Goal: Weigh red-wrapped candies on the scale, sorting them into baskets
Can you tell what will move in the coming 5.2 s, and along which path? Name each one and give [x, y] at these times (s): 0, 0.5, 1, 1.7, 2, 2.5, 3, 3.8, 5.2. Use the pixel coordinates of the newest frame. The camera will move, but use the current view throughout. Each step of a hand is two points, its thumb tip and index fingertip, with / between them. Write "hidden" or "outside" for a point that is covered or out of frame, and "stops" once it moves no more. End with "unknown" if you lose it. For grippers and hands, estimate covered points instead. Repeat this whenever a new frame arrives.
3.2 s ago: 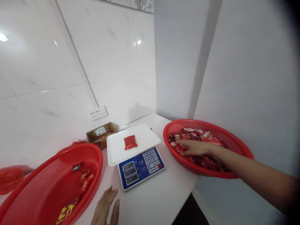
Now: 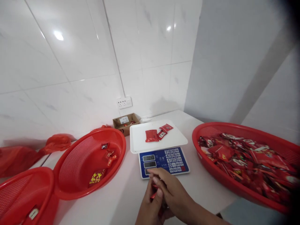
small pinkish-red packet: [166, 128] [166, 128] [166, 128] [166, 128] [166, 128] [154, 128] stops
red packet with white label: hidden [161, 195] [166, 138] stops
dark red candy with gold label: [155, 193] [169, 211] [155, 195] [160, 157] [160, 133] [158, 136] [158, 136] [158, 136] [204, 185]
left hand: [159, 185]/[155, 170] [165, 197]/[159, 179] [160, 208]/[152, 181] [154, 190]/[148, 178] [155, 196]/[151, 183] [152, 200]/[151, 189] [166, 214]/[165, 207] [162, 148]/[163, 142] [216, 200]/[205, 177]
right hand: [154, 180]/[145, 174] [166, 192]/[167, 201] [171, 146]/[170, 136] [166, 155]/[161, 154] [166, 127]/[165, 122] [156, 121]/[155, 120] [197, 164]/[195, 153] [199, 166]/[195, 154] [206, 189]/[200, 184]

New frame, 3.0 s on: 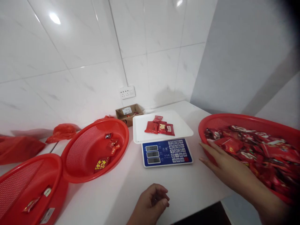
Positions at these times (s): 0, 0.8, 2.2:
dark red candy with gold label: [162, 128] [162, 128] [208, 176]
left hand: [168, 200]/[167, 193] [166, 139]/[167, 133] [220, 190]/[209, 168]
right hand: [201, 156]/[200, 144] [203, 157]/[200, 146] [209, 180]/[204, 174]

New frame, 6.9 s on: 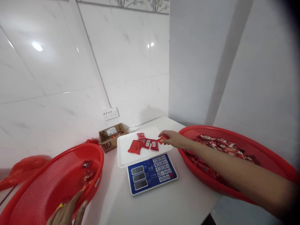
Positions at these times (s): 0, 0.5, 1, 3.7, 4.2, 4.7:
red packet with white label: [154, 145] [148, 144] stops
small orange-red candy: [162, 139] [143, 149] stops
right hand: [162, 140]/[159, 137] [151, 151]/[146, 139] [160, 138]/[156, 137] [190, 139]/[187, 136] [189, 143]/[185, 142] [189, 139]/[188, 141]

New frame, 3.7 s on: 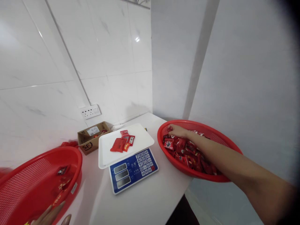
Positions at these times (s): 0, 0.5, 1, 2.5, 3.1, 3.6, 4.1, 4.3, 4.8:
red plastic basket: hidden hidden hidden hidden hidden hidden outside outside [35, 218]
right hand: [169, 133]/[168, 130] [169, 137]/[166, 136] [169, 134]/[168, 135] [173, 167]/[164, 159] [173, 172]/[164, 162] [174, 179]/[166, 163] [168, 170]/[162, 158] [143, 158]/[139, 148] [118, 152]/[116, 143]

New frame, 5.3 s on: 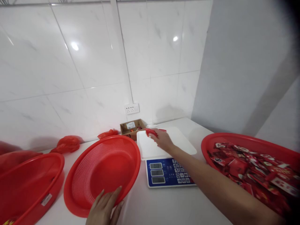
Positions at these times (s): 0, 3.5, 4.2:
large square red packet: [151, 133] [90, 180] [90, 180]
small pinkish-red packet: [162, 131] [99, 168] [99, 168]
flat red packet with white circle: hidden [211, 142] [152, 146]
puffy red and yellow candy: hidden [215, 133] [168, 138]
left hand: [120, 203]/[120, 187] [146, 201]/[146, 186] [138, 209]/[138, 194]
right hand: [149, 134]/[149, 132] [210, 139]/[206, 133] [169, 140]/[169, 126]

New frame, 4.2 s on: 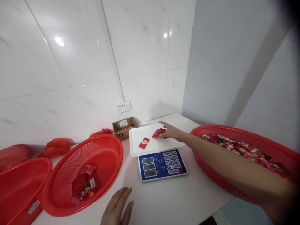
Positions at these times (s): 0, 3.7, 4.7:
narrow red candy with white label: hidden [196, 134] [145, 136]
dark red square candy: hidden [209, 130] [171, 128]
left hand: [130, 203]/[131, 189] [142, 204]/[143, 189] unknown
right hand: [159, 136]/[159, 122] [196, 136]/[192, 135] [170, 131]/[170, 128]

